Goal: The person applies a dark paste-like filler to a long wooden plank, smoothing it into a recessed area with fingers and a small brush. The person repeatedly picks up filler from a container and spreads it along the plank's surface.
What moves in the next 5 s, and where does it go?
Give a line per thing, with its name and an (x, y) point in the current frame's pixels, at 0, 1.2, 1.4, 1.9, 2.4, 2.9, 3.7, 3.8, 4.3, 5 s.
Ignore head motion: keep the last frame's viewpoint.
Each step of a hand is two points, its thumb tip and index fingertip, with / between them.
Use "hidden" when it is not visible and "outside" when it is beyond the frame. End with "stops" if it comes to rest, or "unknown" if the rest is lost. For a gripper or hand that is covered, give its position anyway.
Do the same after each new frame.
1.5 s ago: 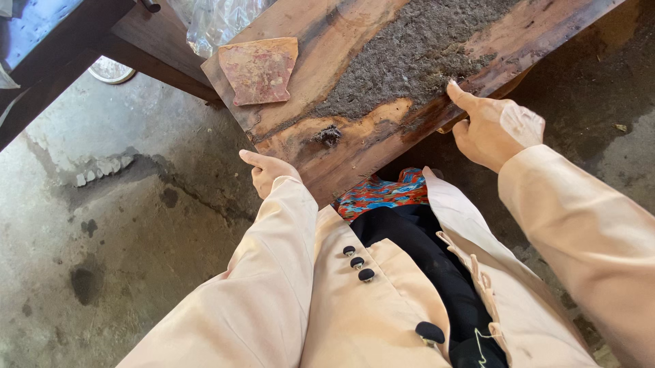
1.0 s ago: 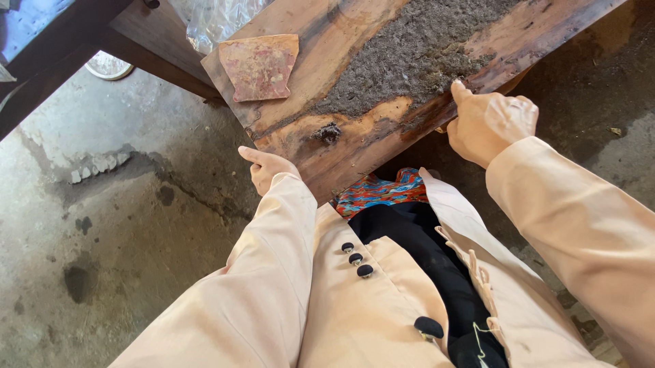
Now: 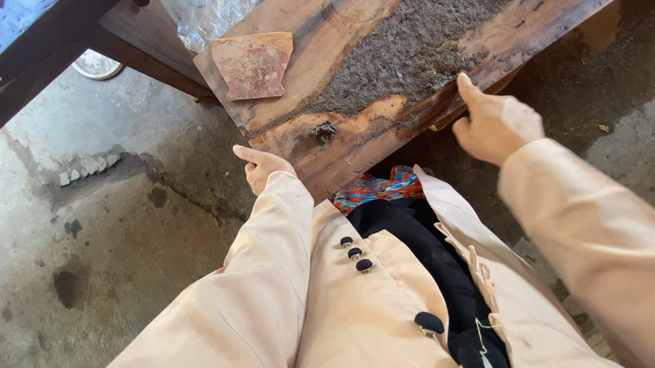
right hand: (462, 122)/(466, 73) (441, 83)/(428, 61) (440, 43)/(425, 22) (416, 42)/(411, 29) (423, 38)/(415, 15) (422, 47)/(413, 19) (418, 55)/(409, 33) (414, 54)/(414, 22) (432, 58)/(412, 16) (427, 40)/(412, 11)

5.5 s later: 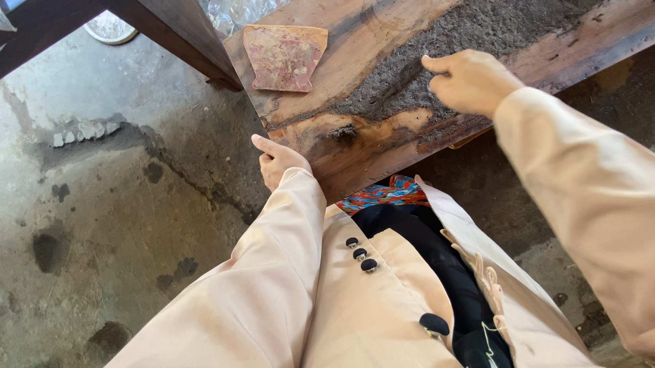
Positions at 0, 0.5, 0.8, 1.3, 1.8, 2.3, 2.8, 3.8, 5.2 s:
dark filler paste: (420, 70) (419, 67) (427, 64) (426, 65) (422, 67) (416, 68) (420, 68) (404, 77) (416, 66)
right hand: (435, 83)/(426, 58) (439, 92)/(432, 52) (442, 58)/(438, 21) (444, 51)/(439, 17) (434, 55)/(432, 19) (435, 69)/(437, 25) (438, 54)/(434, 16) (416, 65)/(411, 28) (426, 91)/(418, 52)

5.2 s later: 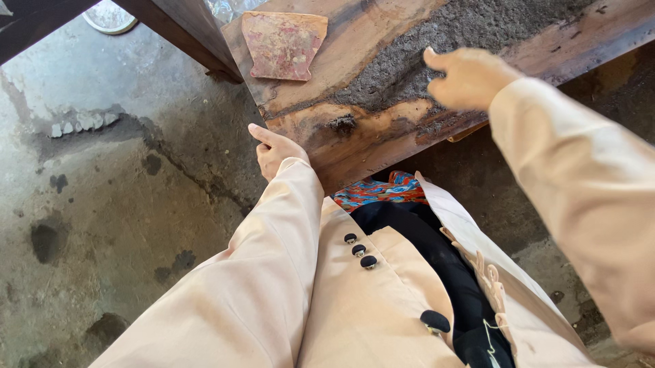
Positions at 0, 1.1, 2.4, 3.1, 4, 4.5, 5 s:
dark filler paste: (418, 59) (433, 57) (440, 49) (435, 51) (432, 58) stops
right hand: (427, 85)/(420, 46) (387, 132)/(376, 93) (395, 94)/(383, 62) (393, 155)/(383, 110) (401, 145)/(389, 104) (410, 139)/(407, 91) (398, 117)/(392, 82)

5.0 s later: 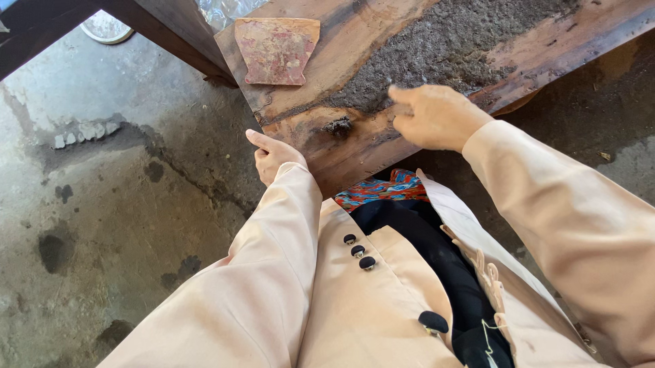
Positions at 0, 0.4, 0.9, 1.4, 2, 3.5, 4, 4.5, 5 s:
right hand: (396, 116)/(389, 80) (403, 112)/(396, 75) (410, 96)/(420, 51) (403, 107)/(411, 54) (415, 105)/(409, 63) (459, 80)/(454, 38) (463, 75)/(473, 31) (477, 86)/(478, 45) (484, 79)/(475, 53)

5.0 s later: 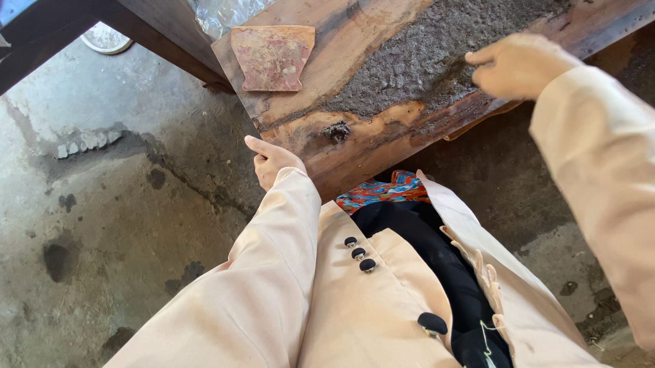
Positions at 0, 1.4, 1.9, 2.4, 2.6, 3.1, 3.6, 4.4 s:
right hand: (481, 79)/(471, 53) (478, 71)/(467, 24) (467, 46)/(464, 15) (475, 21)/(469, 13) (483, 33)/outside (485, 42)/(469, 8) (465, 23)/(465, 21) (451, 42)/(443, 6)

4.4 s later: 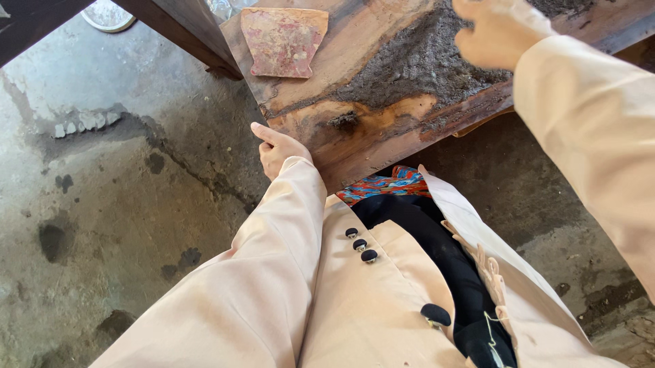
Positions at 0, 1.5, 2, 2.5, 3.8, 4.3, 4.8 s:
right hand: (463, 36)/outside (463, 19)/outside (447, 24)/(447, 7) unknown

